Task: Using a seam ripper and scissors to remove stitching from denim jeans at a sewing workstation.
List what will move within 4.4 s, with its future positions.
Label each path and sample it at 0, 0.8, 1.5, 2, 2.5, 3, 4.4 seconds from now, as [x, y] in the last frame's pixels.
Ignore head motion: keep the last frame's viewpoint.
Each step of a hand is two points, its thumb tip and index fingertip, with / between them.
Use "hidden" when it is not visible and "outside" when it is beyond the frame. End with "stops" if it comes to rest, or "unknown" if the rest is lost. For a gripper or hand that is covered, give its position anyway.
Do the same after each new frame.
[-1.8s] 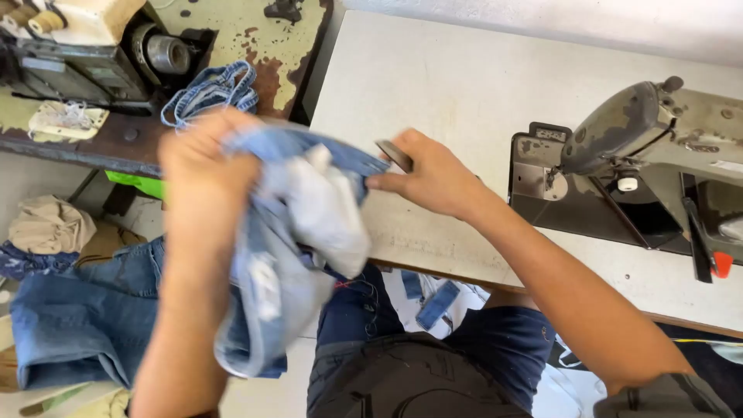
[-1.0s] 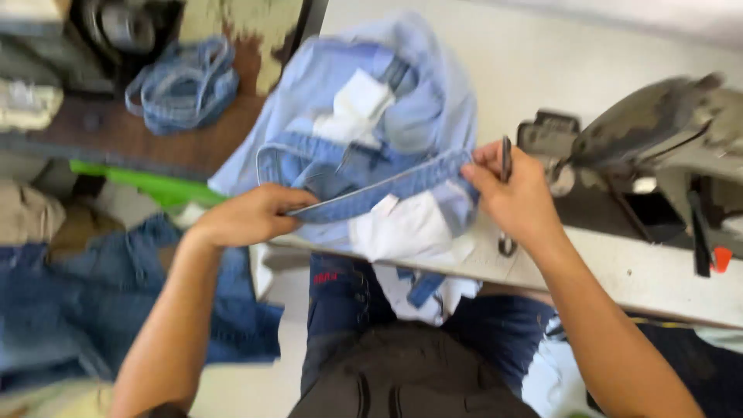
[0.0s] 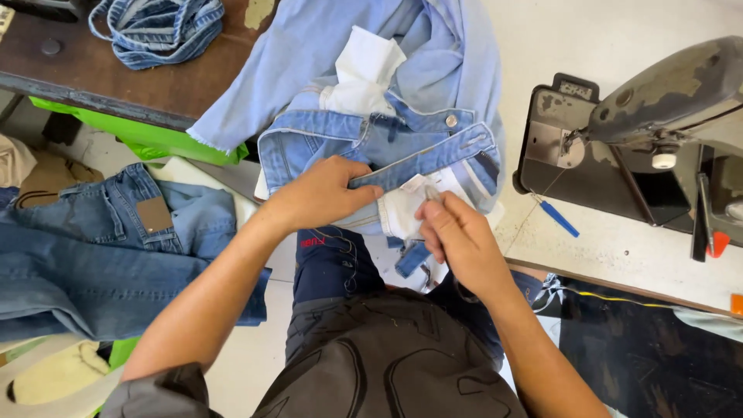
large metal scissors: [447, 238] [409, 226] [409, 216] [407, 205] [435, 263] [420, 216] [453, 240]
left hand: [370, 191]/[375, 195] [369, 199]/[374, 204] [380, 195]/[378, 205] [383, 195]/[378, 208] [385, 197]/[386, 207] [381, 196]/[384, 210] [380, 196]/[382, 212]
right hand: [433, 204]/[413, 215] [390, 213]/[391, 241] [397, 211]/[400, 218] [393, 199]/[400, 213] [403, 193]/[405, 209] [403, 218]/[400, 216] [406, 219]/[404, 199]

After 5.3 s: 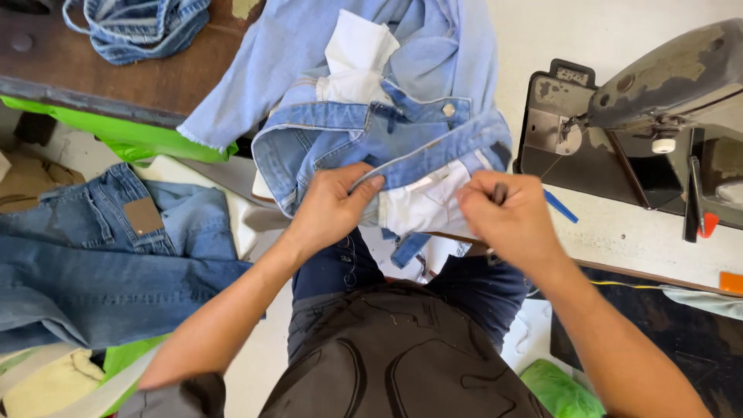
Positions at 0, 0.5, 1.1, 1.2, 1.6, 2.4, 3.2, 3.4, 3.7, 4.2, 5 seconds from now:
light blue inside-out jeans: [374, 107] [380, 110] [400, 106] [396, 106] [402, 122] [394, 130] [398, 132] [401, 129] [396, 103] [423, 66] [406, 63]
large metal scissors: [497, 215] [649, 252] [639, 258] [649, 265] [461, 303] [474, 284] [476, 283] [478, 292] [535, 268] [627, 228] [627, 213]
blue seam ripper: [558, 206] [558, 206] [558, 206] [558, 206] [558, 206] [558, 206] [558, 206] [558, 206] [558, 206] [558, 206] [490, 152]
left hand: [374, 180]/[384, 189] [388, 184]/[380, 201] [437, 179]/[433, 151] [451, 183]/[438, 166] [459, 263]/[462, 257] [445, 246]/[442, 246] [454, 255]/[446, 242] [452, 238]/[449, 223] [436, 155]/[436, 146] [460, 126]/[458, 120] [467, 129]/[470, 121]
right hand: [465, 200]/[469, 224] [737, 187]/outside [694, 197]/[727, 254] [676, 211]/[683, 256] [466, 238]/[478, 286] [460, 256]/[477, 301] [466, 245]/[481, 290] [479, 235]/[489, 273] [599, 200]/[603, 190] [599, 159]/[610, 149] [479, 134]/[475, 124]

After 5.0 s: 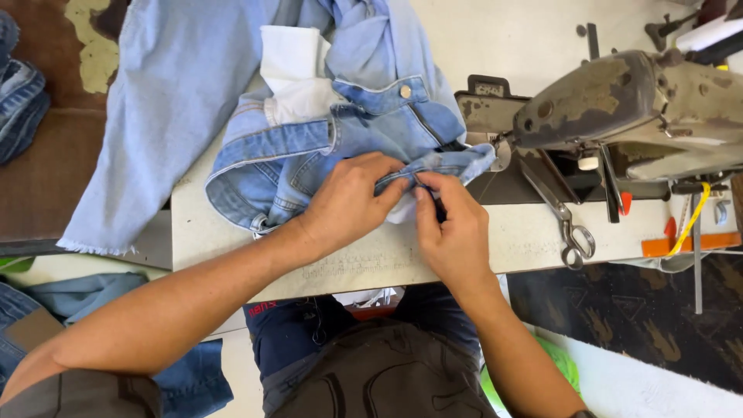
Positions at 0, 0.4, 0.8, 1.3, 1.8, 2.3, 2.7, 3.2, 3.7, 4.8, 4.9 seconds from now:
light blue inside-out jeans: [325, 116] [329, 116] [330, 114] [333, 113] [333, 109] [351, 117] [353, 123] [369, 137] [376, 141] [362, 145] [362, 147]
blue seam ripper: [437, 202] [433, 202] [436, 199] [437, 198] [448, 197] [494, 236] [476, 245] [525, 256] [532, 262] hidden hidden
left hand: [407, 178]/[408, 167] [406, 176]/[407, 168] [408, 176]/[409, 169] [408, 175]/[409, 169] [407, 180]/[411, 172] [412, 160]/[414, 175] [403, 156]/[402, 181] [387, 157]/[387, 175] [388, 155]/[390, 171] [427, 218]/[440, 222] [429, 218]/[443, 222]
right hand: [422, 189]/[417, 180] [426, 195]/[416, 179] [433, 196]/[422, 178] [433, 197]/[421, 179] [446, 189]/[437, 176] [463, 225]/[460, 222] [445, 229]/[454, 245] [491, 239]/[503, 224] [498, 243]/[488, 253] [501, 241]/[506, 229] [492, 239]/[496, 228]

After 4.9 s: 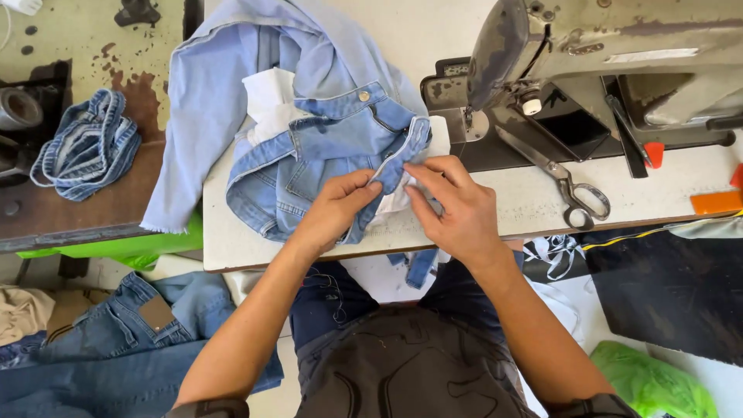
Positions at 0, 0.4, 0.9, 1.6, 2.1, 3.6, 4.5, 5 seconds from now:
light blue inside-out jeans: [302, 128] [301, 131] [300, 124] [296, 123] [275, 129] [270, 138] [269, 147] [268, 145]
large metal scissors: [557, 172] [557, 172] [557, 172] [557, 172] [547, 151] [391, 206] [406, 225] [448, 182]
blue seam ripper: hidden [447, 196] [439, 197] [511, 189] [468, 172] stops
left hand: [377, 182]/[390, 184] [372, 189]/[382, 199] [355, 205]/[368, 203] [345, 204]/[344, 200] [336, 192]/[341, 194] [342, 203]/[353, 191] [346, 210]/[350, 206] [344, 216]/[348, 219]
right hand: [412, 184]/[406, 172] [423, 188]/[414, 196] [417, 184]/[413, 203] [515, 199]/[504, 177] [545, 174]/[545, 166] [357, 203]/[366, 206] [362, 213]/[354, 207] [407, 171]/[400, 182]

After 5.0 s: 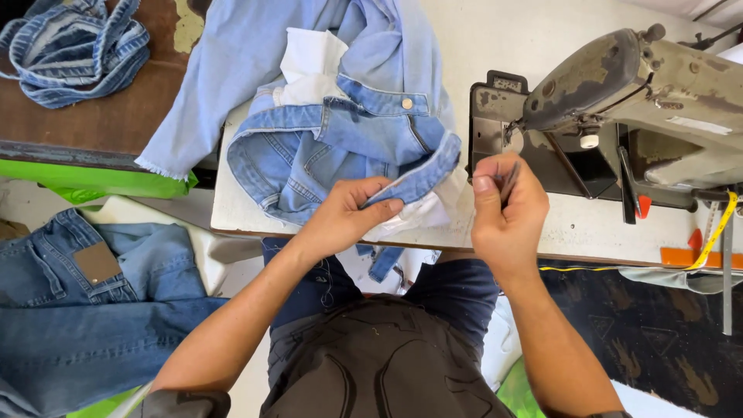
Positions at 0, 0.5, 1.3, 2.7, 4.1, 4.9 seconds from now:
light blue inside-out jeans: [334, 107] [343, 106] [350, 110] [351, 110] [343, 111] [361, 122]
large metal scissors: [507, 192] [495, 198] [454, 220] [465, 261] [467, 208] [546, 228]
left hand: [396, 202]/[401, 205] [422, 192]/[425, 197] [419, 187]/[418, 211] [417, 202]/[415, 214] [405, 202]/[408, 209] [426, 196]/[428, 159]
right hand: [484, 172]/[474, 182] [481, 179]/[465, 182] [437, 215]/[439, 223] [430, 208]/[434, 216] [448, 209]/[461, 206] [518, 203]/[507, 212]

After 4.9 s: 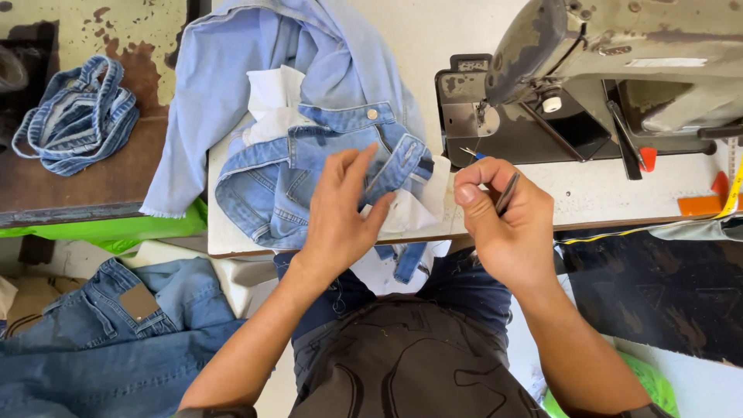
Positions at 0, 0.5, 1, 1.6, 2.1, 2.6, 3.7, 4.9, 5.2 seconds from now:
light blue inside-out jeans: [308, 134] [311, 135] [306, 131] [306, 131] [272, 115] [290, 128] [302, 137] stops
large metal scissors: [505, 200] [544, 189] [570, 182] [567, 166] stops
blue seam ripper: [478, 157] [478, 157] [478, 157] [493, 153] [461, 118] [406, 59] [346, 180] stops
left hand: [387, 191]/[380, 155] [388, 175]/[387, 180] [502, 413]/[539, 396] [374, 286]/[386, 259] [214, 177]/[236, 180] [302, 158]/[303, 151] [311, 163]/[319, 155] stops
right hand: [466, 181]/[457, 191] [460, 200]/[448, 195] [516, 142]/[519, 123] [495, 158]/[496, 156] [390, 64]/[399, 61] [419, 70]/[399, 55] [335, 174]/[326, 172] [330, 170]/[324, 170] [331, 168]/[325, 169]

